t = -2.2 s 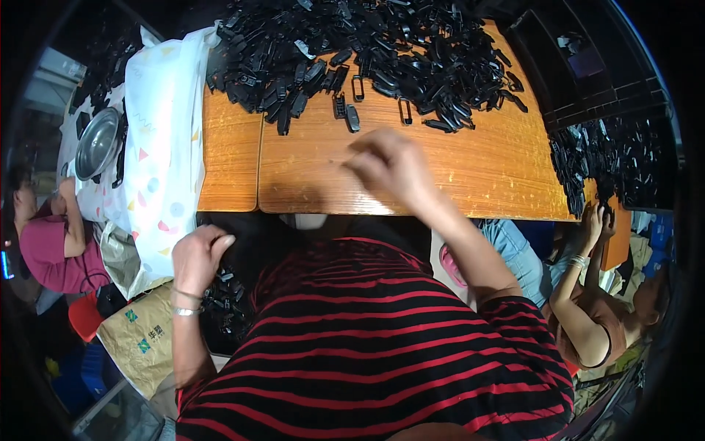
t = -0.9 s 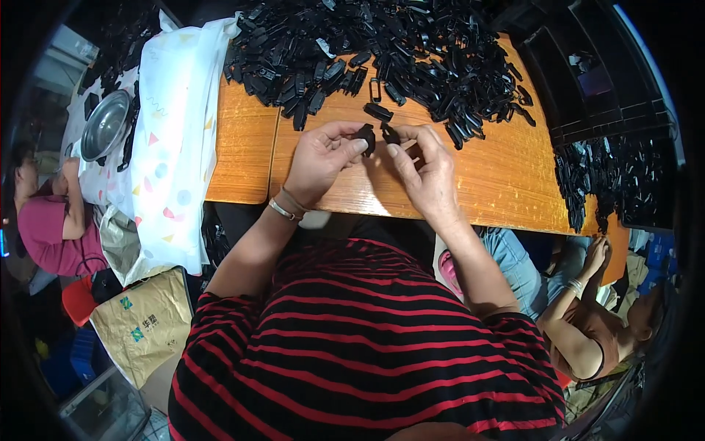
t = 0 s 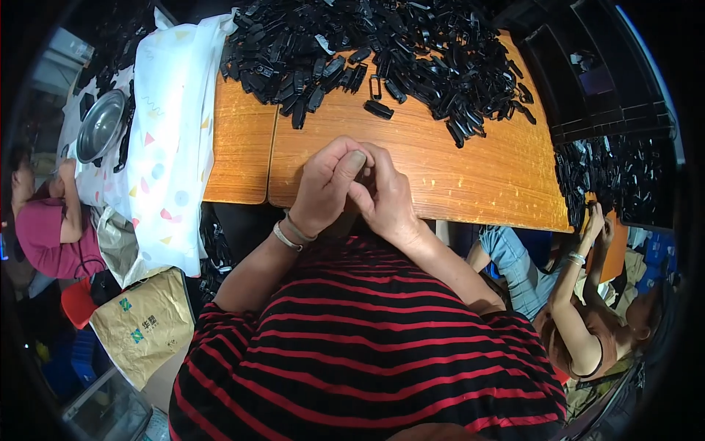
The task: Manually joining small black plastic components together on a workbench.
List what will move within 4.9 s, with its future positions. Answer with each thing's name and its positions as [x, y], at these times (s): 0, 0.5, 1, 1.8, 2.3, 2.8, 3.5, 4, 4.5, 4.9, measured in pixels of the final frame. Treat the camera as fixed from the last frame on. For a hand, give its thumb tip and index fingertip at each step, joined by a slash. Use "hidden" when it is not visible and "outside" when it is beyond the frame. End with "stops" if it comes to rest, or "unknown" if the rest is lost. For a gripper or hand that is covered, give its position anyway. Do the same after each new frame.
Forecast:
black plastic clip body: [378, 109] [378, 109] [380, 113] [384, 119] [381, 125] [378, 132] hidden hidden hidden hidden
black plastic loop frame: hidden hidden [434, 143] [404, 118] [390, 131] [385, 138] hidden hidden hidden hidden
black plastic loop frame: hidden hidden hidden hidden hidden hidden hidden hidden [400, 98] [398, 147]
left hand: [357, 153]/[366, 161] [230, 237]/[225, 230] [373, 123]/[379, 115] [375, 118]/[382, 108] [375, 131]/[385, 112] [370, 138]/[378, 118] [353, 150]/[364, 158] [219, 243]/[211, 231] [331, 147]/[342, 136] [323, 151]/[339, 143]
right hand: [344, 181]/[358, 144] [414, 156]/[422, 145] [435, 148]/[445, 144] [401, 132]/[412, 116] [385, 144]/[393, 129] [381, 150]/[389, 135] [342, 175]/[356, 142] [395, 93]/[410, 75] [403, 110]/[410, 101] [402, 156]/[408, 147]

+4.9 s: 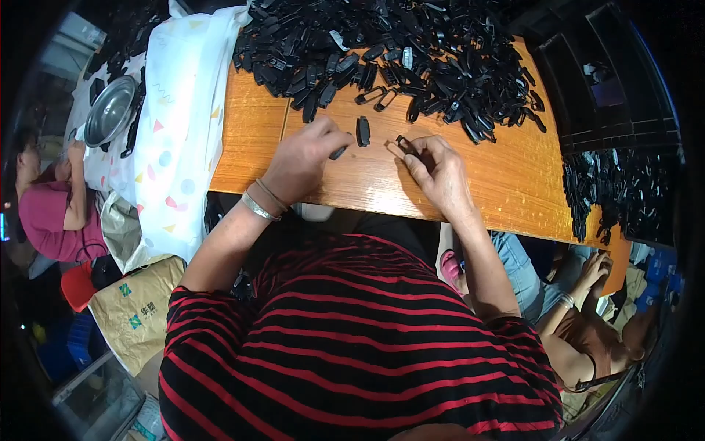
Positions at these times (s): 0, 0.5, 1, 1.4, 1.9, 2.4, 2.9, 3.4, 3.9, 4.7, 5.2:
black plastic clip body: [338, 151] [355, 151] [362, 133] [356, 136] hidden hidden hidden hidden hidden hidden hidden
black plastic loop frame: [407, 147] [384, 153] [374, 133] [366, 143] hidden hidden hidden hidden hidden hidden hidden
black plastic clip body: [362, 130] [362, 130] [362, 130] [362, 130] [362, 130] [362, 130] [366, 136] [370, 137] [373, 133] [359, 154] hidden
left hand: [331, 147]/[347, 140] [346, 162]/[344, 153] [358, 145]/[361, 124] [353, 147]/[359, 130] [352, 144]/[359, 159] [353, 132]/[364, 124] [355, 134]/[357, 128] [359, 144]/[364, 127] [371, 142]/[375, 129] [356, 149]/[367, 145] [248, 185]/[258, 199]
right hand: [410, 156]/[416, 148] [386, 161]/[391, 152] [376, 148]/[380, 133] [366, 155]/[370, 138] [339, 174]/[359, 152] [424, 111]/[413, 97] [391, 142]/[397, 130] [392, 146]/[401, 132] [385, 146]/[389, 131] [356, 165]/[374, 139] [380, 152]/[389, 132]

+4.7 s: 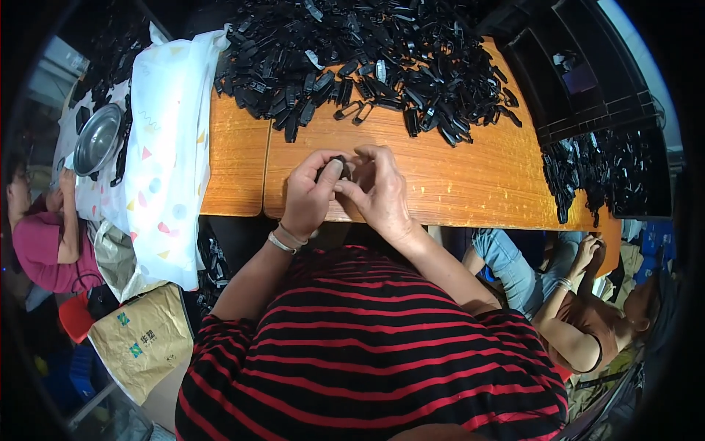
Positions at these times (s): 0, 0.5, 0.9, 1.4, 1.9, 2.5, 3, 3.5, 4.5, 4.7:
black plastic loop frame: hidden hidden [380, 132] [383, 159] [375, 155] [355, 146] [355, 153] hidden hidden hidden
black plastic loop frame: hidden hidden hidden [386, 118] [386, 118] [386, 118] [386, 118] [386, 118] [374, 142] [375, 140]
left hand: [339, 163]/[349, 159] [238, 207]/[248, 220] [209, 248]/[205, 240] [338, 161]/[342, 151] [339, 156]/[341, 144] [341, 154]/[342, 136] [346, 161]/[345, 133] [342, 160]/[354, 166] [288, 143]/[283, 141] [295, 143]/[287, 137]
right hand: [340, 179]/[356, 152] [362, 164]/[369, 144] [396, 125]/[398, 112] [392, 154]/[399, 141] [392, 160]/[383, 147] [356, 161]/[358, 145] [355, 164]/[357, 147] [335, 188]/[347, 153] [383, 147]/[379, 133] [385, 145]/[382, 134]

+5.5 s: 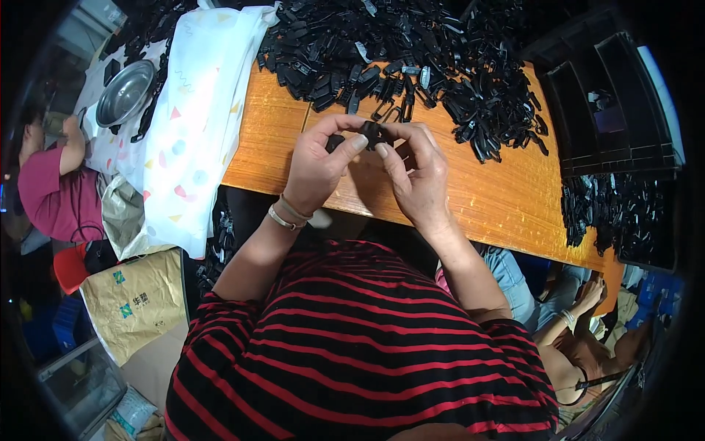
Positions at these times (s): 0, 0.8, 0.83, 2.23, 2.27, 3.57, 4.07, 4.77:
black plastic clip body: [369, 132] [365, 168] [365, 170] hidden hidden hidden hidden hidden
black plastic loop frame: [391, 116] [391, 116] [391, 116] [399, 124] [402, 126] [387, 138] hidden hidden
left hand: [362, 139]/[365, 126] [359, 153]/[369, 158] [357, 153]/[367, 159] [356, 121]/[360, 116] [356, 122]/[361, 117] [372, 140]/[377, 125] [371, 145]/[375, 161] [327, 112]/[316, 103]
right hand: [382, 146]/[385, 129] [343, 178]/[363, 144] [342, 178]/[362, 144] [405, 129]/[405, 117] [408, 130]/[408, 118] [384, 148]/[389, 135] [356, 176]/[373, 147] [392, 127]/[383, 113]

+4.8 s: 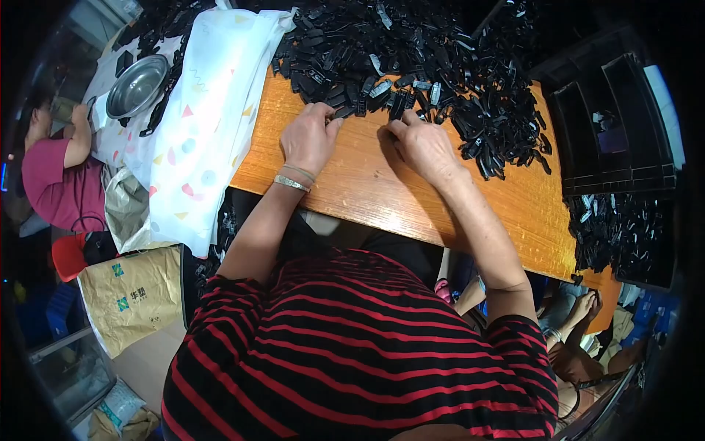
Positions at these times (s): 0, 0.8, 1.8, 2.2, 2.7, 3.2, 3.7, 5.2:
black plastic loop frame: [390, 131] [378, 135] [372, 153] hidden hidden hidden hidden hidden
black plastic clip body: [343, 111] [360, 136] [364, 148] [360, 174] hidden hidden hidden hidden
black plastic loop frame: [424, 124] [424, 124] [424, 124] [424, 124] [422, 132] [419, 139] [410, 151] [382, 134]
left hand: [338, 121]/[328, 111] [357, 139]/[362, 130] [365, 156]/[372, 139] [354, 154]/[365, 169] [260, 190]/[261, 180] [343, 104]/[358, 97] [349, 136]/[353, 130] [357, 141]/[359, 129]
right hand: [400, 139]/[392, 125] [374, 151]/[381, 131] [369, 168]/[380, 147] [343, 185]/[355, 152] [416, 130]/[423, 113] [414, 140]/[422, 126] [413, 163]/[422, 149] [384, 144]/[388, 128]

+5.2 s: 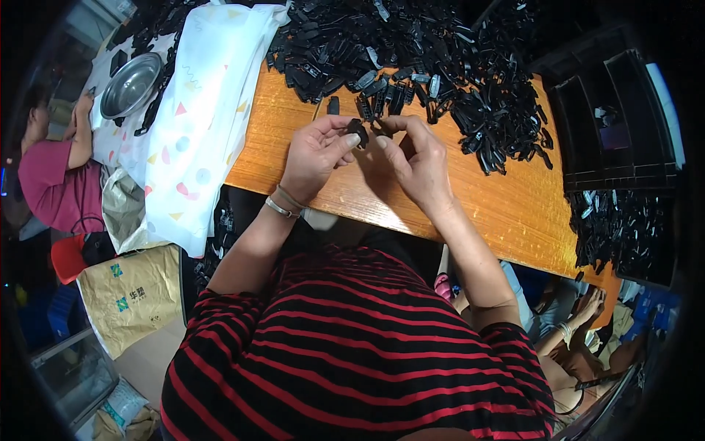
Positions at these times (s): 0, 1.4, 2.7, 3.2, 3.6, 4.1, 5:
black plastic clip body: [333, 106] [333, 106] [356, 126] [371, 131] [366, 145] hidden hidden
black plastic loop frame: hidden hidden [388, 142] [379, 135] [375, 151] hidden hidden
black plastic clip body: [363, 107] [363, 107] [363, 107] [363, 107] [363, 107] [363, 107] [376, 123]
left hand: [355, 136]/[357, 124] [239, 202]/[237, 197] [356, 131]/[357, 120] [367, 139]/[372, 123] [367, 148]/[371, 140] [367, 133]/[369, 143] [371, 129]/[373, 116]
right hand: [384, 139]/[387, 123] [380, 174]/[392, 152] [389, 151]/[396, 141] [380, 145]/[388, 133] [368, 159]/[379, 144] [377, 156]/[386, 145] [404, 137]/[413, 135]

